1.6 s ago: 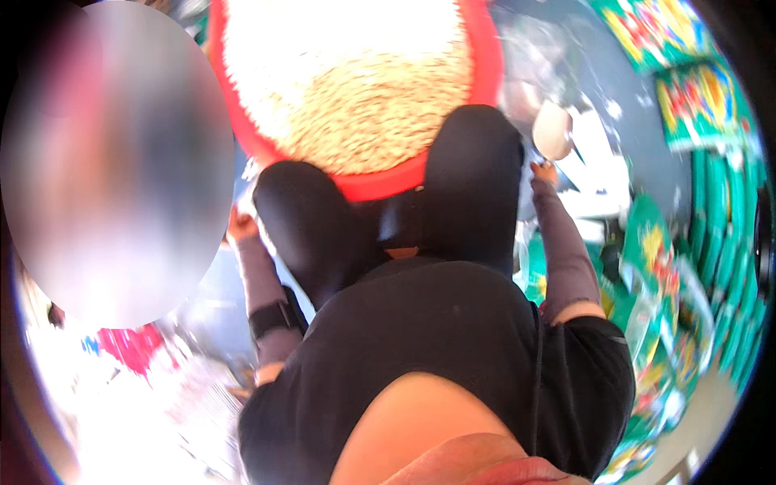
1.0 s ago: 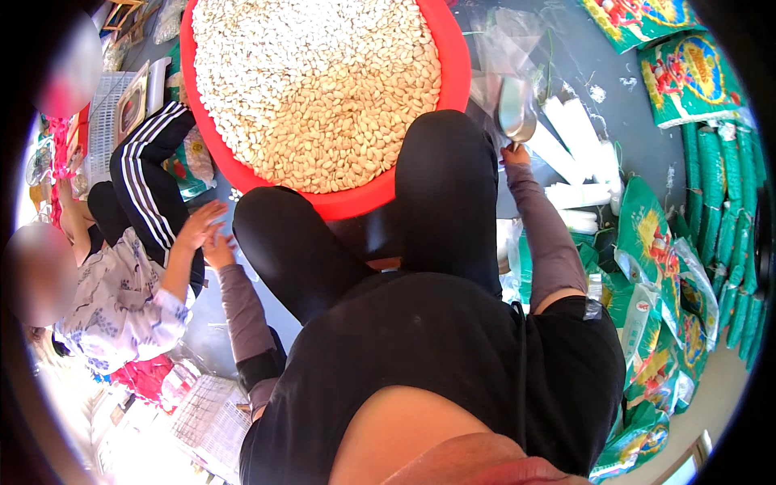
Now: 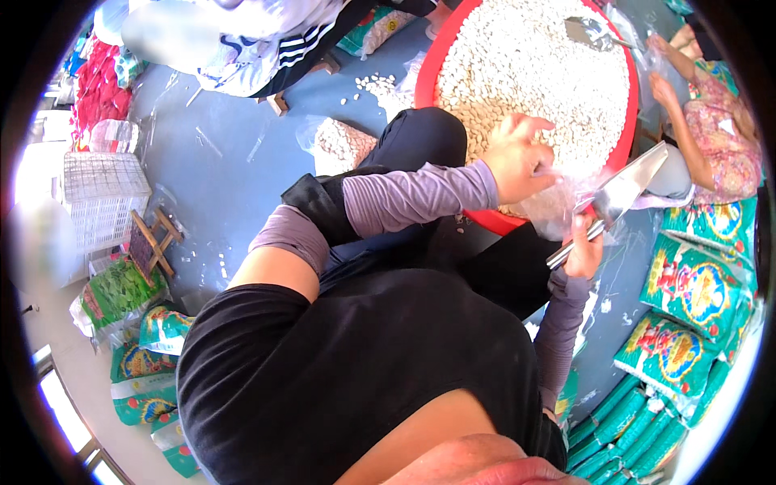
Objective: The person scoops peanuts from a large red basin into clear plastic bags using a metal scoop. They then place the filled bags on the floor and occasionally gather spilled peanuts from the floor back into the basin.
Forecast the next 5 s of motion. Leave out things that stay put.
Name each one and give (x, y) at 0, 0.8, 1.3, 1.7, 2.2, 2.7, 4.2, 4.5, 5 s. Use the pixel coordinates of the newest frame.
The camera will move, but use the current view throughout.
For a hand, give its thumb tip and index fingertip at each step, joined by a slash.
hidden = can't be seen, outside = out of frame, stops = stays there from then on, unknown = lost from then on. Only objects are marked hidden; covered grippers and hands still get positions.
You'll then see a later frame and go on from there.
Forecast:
metal scoop: (628, 188) (551, 183) (535, 137) (582, 140) (541, 149) (563, 162) (591, 144) (621, 202) (607, 204)
clear plastic bag: (558, 206) (496, 191) (504, 192) (527, 149) (515, 154) (515, 139) (513, 130) (428, 28) (349, 103)
left hand: (559, 180)/(549, 168) (517, 129)/(509, 125) (503, 132)/(513, 134) (506, 121)/(521, 104) (520, 124)/(534, 108) (506, 111)/(512, 95) (503, 95)/(509, 80) (426, 31)/outside (348, 106)/(352, 99)
right hand: (573, 219)/(586, 218) (567, 192)/(575, 205) (536, 160)/(540, 171) (607, 161)/(598, 172) (560, 169)/(569, 172) (580, 175)/(583, 188) (603, 180)/(608, 193) (620, 234)/(605, 248) (603, 227)/(587, 240)

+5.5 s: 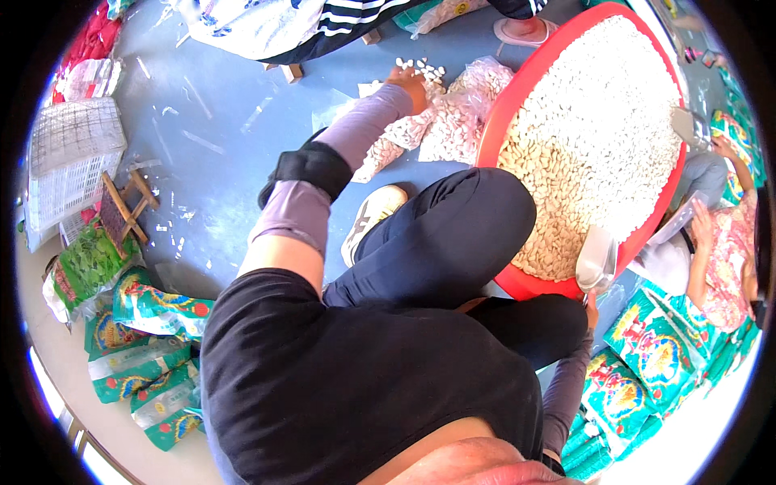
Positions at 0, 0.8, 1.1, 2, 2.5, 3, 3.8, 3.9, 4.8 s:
handful of peanuts: (429, 74) (427, 83) (426, 86) (416, 80) (552, 156) hidden hidden hidden hidden
handful of peanuts: hidden hidden hidden hidden (411, 70) (411, 70) (411, 70) (411, 70) (428, 64)
left hand: (422, 99)/(419, 90) (438, 91)/(437, 90) (437, 97)/(451, 83) (428, 73)/(426, 74) (558, 184)/(575, 159) (418, 102)/(428, 95) (418, 133)/(424, 110) (418, 133)/(424, 111) (428, 71)/(434, 53)

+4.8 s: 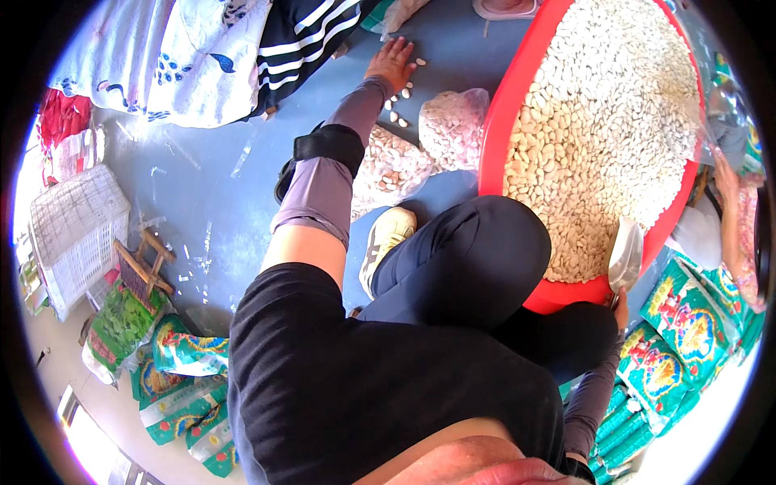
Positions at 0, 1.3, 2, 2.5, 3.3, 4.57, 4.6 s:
handful of peanuts: (400, 73) (411, 90) (407, 67) (535, 91) hidden hidden hidden
left hand: (410, 68)/(412, 47) (415, 128)/(442, 91) (407, 53)/(410, 62) (517, 89)/(527, 84) (415, 101)/(428, 94) (378, 104)/(379, 78) (380, 103)/(381, 77)

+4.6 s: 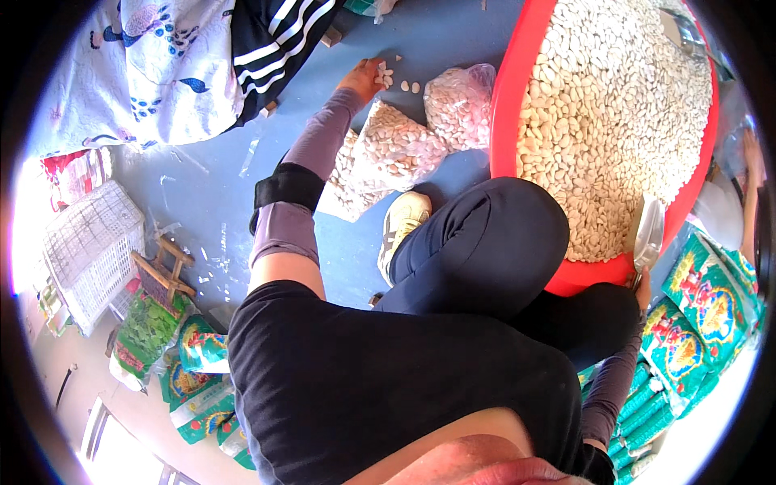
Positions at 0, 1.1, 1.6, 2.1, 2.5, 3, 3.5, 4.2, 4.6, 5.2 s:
metal scoop: (649, 234) (648, 233) (647, 229) (647, 225) (662, 250) (577, 271) (612, 258) (674, 355) (675, 251) (633, 77)
clear plastic bag: hidden hidden hidden hidden hidden (625, 237) (625, 237) (643, 332) (598, 262) (592, 182)
handful of peanuts: (383, 76) (390, 49) (585, 130) hidden hidden hidden hidden hidden hidden hidden
left hand: (381, 87)/(379, 61) (401, 40)/(400, 44) (599, 126)/(593, 120) (399, 70)/(392, 61) (408, 42)/(400, 36) (623, 191)/(615, 180) (613, 208)/(602, 193) (631, 327)/(639, 298) (612, 231)/(622, 225) (586, 152)/(611, 169)
right hand: (646, 267)/(634, 274) (646, 266)/(632, 274) (642, 263)/(633, 268) (628, 271)/(634, 265) (628, 270)/(636, 269) (551, 290)/(557, 288) (584, 271)/(590, 272) (639, 345)/(640, 345) (638, 302)/(633, 277) (633, 96)/(632, 92)

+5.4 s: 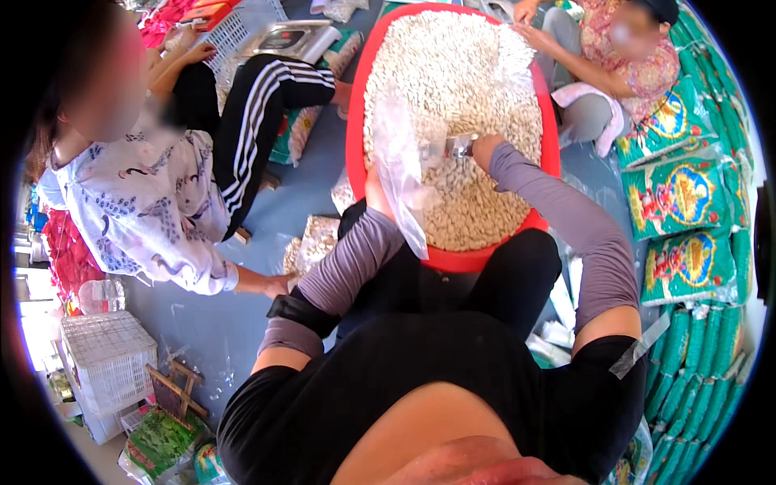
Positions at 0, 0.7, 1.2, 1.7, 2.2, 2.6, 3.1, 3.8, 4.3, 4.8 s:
metal scoop: (436, 148) (496, 147) (505, 111) (512, 106) (544, 107) (475, 111) (479, 122) (506, 192) (489, 149) (492, 188)
clear plastic bag: (400, 170) (444, 166) (454, 178) (471, 206) (462, 199) (474, 227) (457, 220) (448, 203) (445, 193) (450, 199)
left hand: (379, 153)/(404, 151) (421, 143)/(425, 141) (439, 152)/(434, 149) (457, 167)/(464, 165) (431, 154)/(435, 139) (469, 187)/(467, 193) (445, 156)/(447, 167) (438, 156)/(432, 164) (437, 155)/(427, 158) (449, 151)/(441, 153)
right hand: (482, 151)/(483, 149) (504, 184)/(517, 182) (479, 157)/(479, 153) (489, 168)/(498, 166) (506, 158)/(516, 158) (481, 173)/(488, 168) (451, 183)/(458, 180) (518, 194)/(525, 211) (507, 164)/(510, 186) (521, 190)/(534, 211)

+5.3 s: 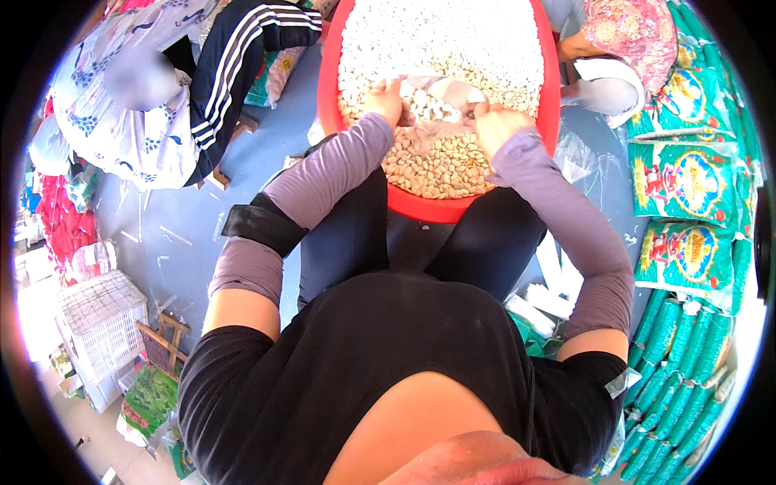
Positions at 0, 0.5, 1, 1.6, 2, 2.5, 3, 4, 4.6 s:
metal scoop: (445, 101) (489, 112) (491, 73) (446, 105) (542, 89) (582, 205) (577, 217) (627, 178) (584, 108)
clear plastic bag: (422, 109) (431, 106) (438, 106) (428, 115) (419, 102) (294, 111) (304, 120) (335, 152) (335, 152)
clear plastic bag: hidden hidden hidden hidden hidden hidden (557, 182) (553, 188) (474, 210)
left hand: (405, 79)/(413, 88) (413, 82)/(409, 95) (411, 75)/(417, 85) (413, 72)/(411, 80) (395, 58)/(408, 65) (258, 69)/(261, 67) (259, 153)/(249, 151) (541, 236)/(550, 180) (448, 133)/(442, 148)
right hand: (478, 125)/(485, 112) (508, 125)/(511, 131) (516, 99)/(510, 111) (477, 114)/(485, 111) (570, 136)/(573, 147) (581, 229)/(564, 239) (544, 228)/(547, 236) (573, 214)/(581, 218) (542, 161)/(556, 152)

